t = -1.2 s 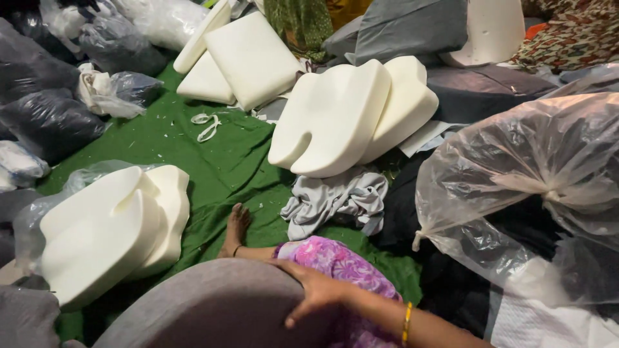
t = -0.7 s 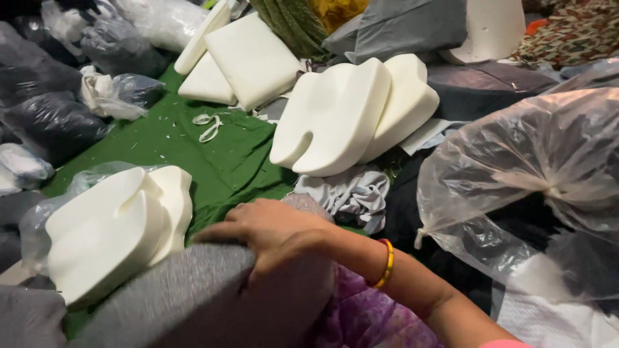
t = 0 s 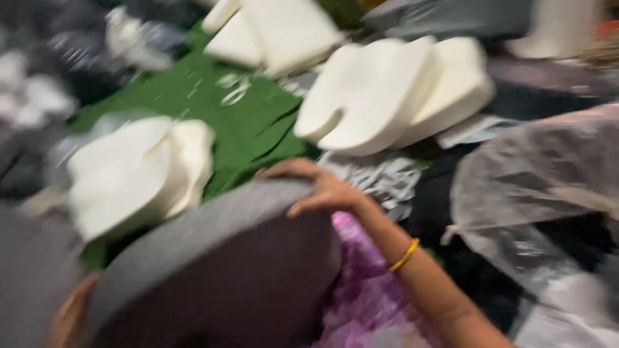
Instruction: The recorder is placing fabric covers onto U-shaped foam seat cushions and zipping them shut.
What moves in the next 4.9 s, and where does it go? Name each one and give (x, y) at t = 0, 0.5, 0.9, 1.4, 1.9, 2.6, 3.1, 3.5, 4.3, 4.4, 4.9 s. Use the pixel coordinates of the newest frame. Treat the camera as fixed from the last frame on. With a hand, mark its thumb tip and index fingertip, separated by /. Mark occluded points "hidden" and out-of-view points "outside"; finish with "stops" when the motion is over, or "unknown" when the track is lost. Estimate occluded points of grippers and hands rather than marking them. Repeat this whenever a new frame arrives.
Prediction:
grey covered U-shaped seat cushion: (218, 276) (241, 252) (204, 278) (182, 291) (210, 297) (224, 270) (260, 238) (291, 206) (184, 155) (115, 144) (8, 187)
left hand: (79, 275)/(99, 266) (123, 291)/(103, 275) (226, 234)/(214, 207) (194, 241)/(187, 235) (142, 250)/(134, 234) (123, 314)/(94, 287) (108, 290)/(103, 287) (232, 275)/(194, 277) (133, 331)/(76, 298) (128, 328)/(74, 304) outside
right hand: (295, 227)/(267, 183) (317, 206)/(315, 195) (286, 239)/(283, 204) (250, 258)/(254, 212) (247, 216)/(252, 210) (228, 206)/(209, 185) (320, 209)/(313, 177) (345, 223)/(346, 198) (258, 173)/(246, 161) (166, 145)/(153, 140) (196, 301)/(202, 297)

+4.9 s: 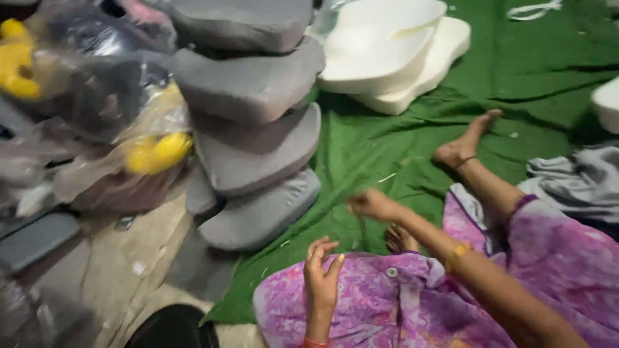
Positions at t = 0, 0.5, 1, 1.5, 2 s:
light grey fabric cushion cover: (577, 181) (577, 181) (577, 181) outside (436, 159)
left hand: (342, 255)/(335, 242) (431, 302)/(425, 278) (414, 313)/(424, 275) (432, 230)/(447, 192) (386, 134)/(398, 119)
right hand: (350, 204)/(354, 204) (513, 269)/(501, 259) (580, 262)/(590, 252) (589, 215)/(592, 203) (615, 186)/outside

